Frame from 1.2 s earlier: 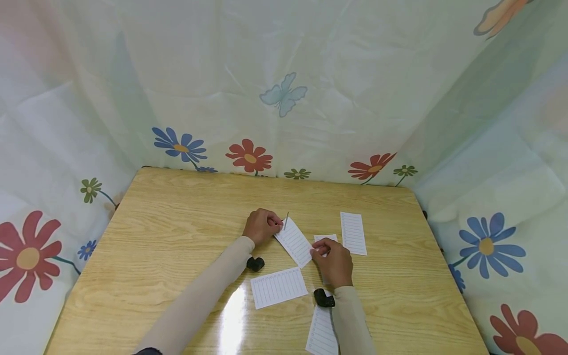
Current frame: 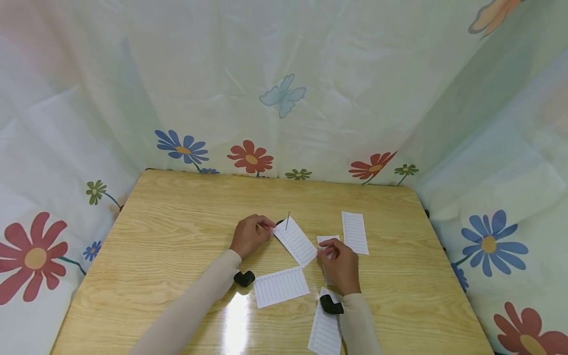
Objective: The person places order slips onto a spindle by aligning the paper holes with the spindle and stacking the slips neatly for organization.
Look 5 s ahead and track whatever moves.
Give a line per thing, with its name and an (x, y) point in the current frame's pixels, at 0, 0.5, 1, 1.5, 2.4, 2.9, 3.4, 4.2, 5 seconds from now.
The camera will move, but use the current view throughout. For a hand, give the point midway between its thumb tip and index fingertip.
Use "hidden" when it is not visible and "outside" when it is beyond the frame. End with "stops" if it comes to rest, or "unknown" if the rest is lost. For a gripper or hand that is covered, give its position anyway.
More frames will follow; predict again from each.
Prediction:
white lined order slip: (281, 287) (281, 287) (281, 287) (281, 287) (280, 281) (280, 281) (278, 279) (279, 279) (280, 274)
left hand: (286, 229) (282, 246) (274, 269) (276, 285) (274, 283) (275, 283) (272, 280) (271, 279) (269, 276)
right hand: (332, 249) (329, 253) (318, 260) (312, 268) stops

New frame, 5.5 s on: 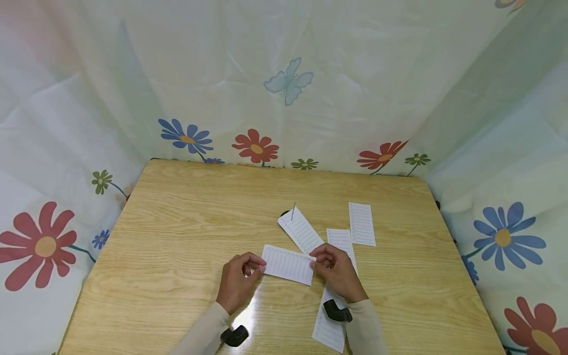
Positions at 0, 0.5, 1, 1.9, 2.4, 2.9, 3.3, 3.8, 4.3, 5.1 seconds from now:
white lined order slip: (288, 264) (289, 258) (289, 256) (297, 239) (304, 231) (308, 223) (311, 217) (309, 215) (308, 215) (306, 222)
left hand: (277, 266) (278, 255) (278, 247) (286, 226) (296, 216) (300, 206) (303, 200) (302, 198) (302, 198) (299, 205)
right hand: (323, 260) (326, 260) (324, 263) (332, 250) (338, 244) (342, 236) (345, 231) (343, 229) (342, 229) (339, 234)

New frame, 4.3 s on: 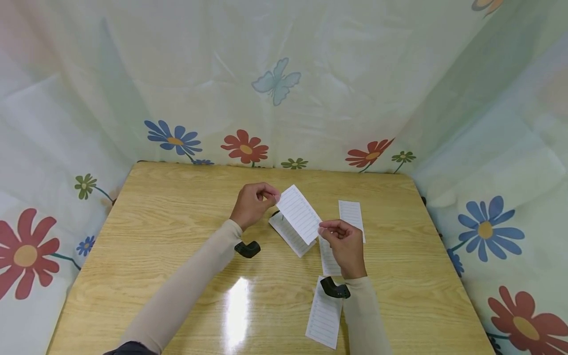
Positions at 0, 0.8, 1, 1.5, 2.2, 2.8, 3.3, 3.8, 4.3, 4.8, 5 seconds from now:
white lined order slip: (299, 214) (297, 221) (298, 222) (296, 227) (292, 232) (289, 236) stops
left hand: (292, 197) (290, 205) (289, 207) (289, 211) (287, 217) (286, 217) (285, 217) (285, 216) (283, 215) (278, 230) (277, 238)
right hand: (332, 227) (330, 232) (329, 233) (327, 238) (322, 245) (317, 250) (314, 254) (313, 255) (313, 257) (324, 255) (327, 259)

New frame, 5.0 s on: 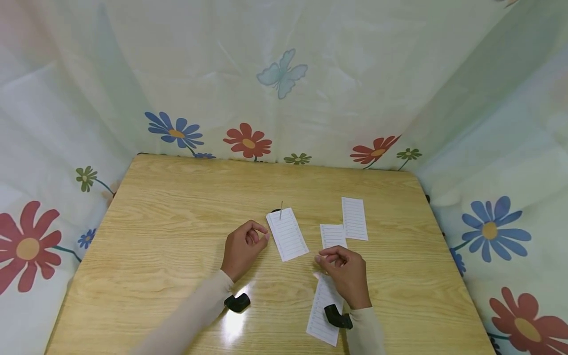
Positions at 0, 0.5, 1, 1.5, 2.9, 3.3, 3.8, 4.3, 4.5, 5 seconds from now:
left hand: (280, 235) (293, 252) (307, 262) (319, 265) (334, 275) stops
right hand: (329, 256) (337, 271) (343, 294) (352, 308) (352, 321) (353, 321) stops

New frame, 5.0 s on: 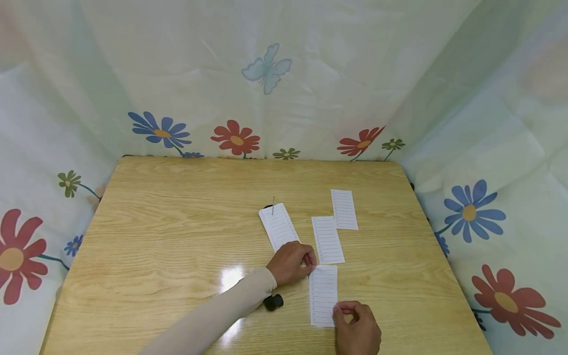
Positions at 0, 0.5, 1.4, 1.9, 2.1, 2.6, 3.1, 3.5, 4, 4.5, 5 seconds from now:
white lined order slip: (323, 296) (325, 294) (325, 291) (323, 285) (322, 282) (319, 271) (314, 258) (311, 257) (311, 255) (309, 252) (306, 248)
left hand: (325, 267) (327, 266) (326, 262) (323, 256) (322, 254) (319, 244) (314, 232) (312, 230) (311, 229) (309, 226) (305, 222)
right hand: (350, 306) (347, 303) (350, 301) (347, 298) (346, 294) (342, 283) (337, 268) (335, 266) (334, 266) (332, 262) (329, 259)

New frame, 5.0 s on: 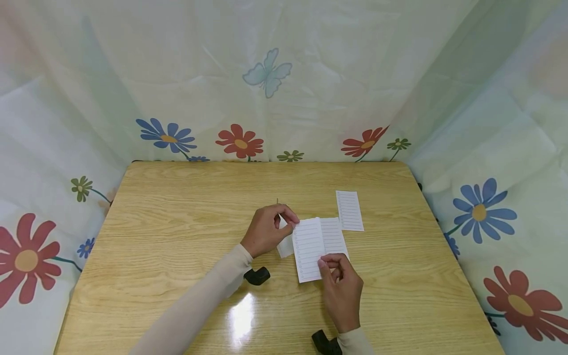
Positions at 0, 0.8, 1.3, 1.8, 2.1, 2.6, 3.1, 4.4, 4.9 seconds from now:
white lined order slip: (309, 249) (303, 242) (298, 238) (295, 233) (293, 231) (290, 223) (289, 215) (288, 217) (286, 221)
left hand: (308, 223) (300, 217) (296, 215) (291, 210) (289, 207) (287, 200) (285, 193) (285, 197) (284, 201)
right hand: (333, 260) (326, 251) (323, 247) (320, 242) (317, 244) (316, 239) (315, 229) (313, 230) (312, 234)

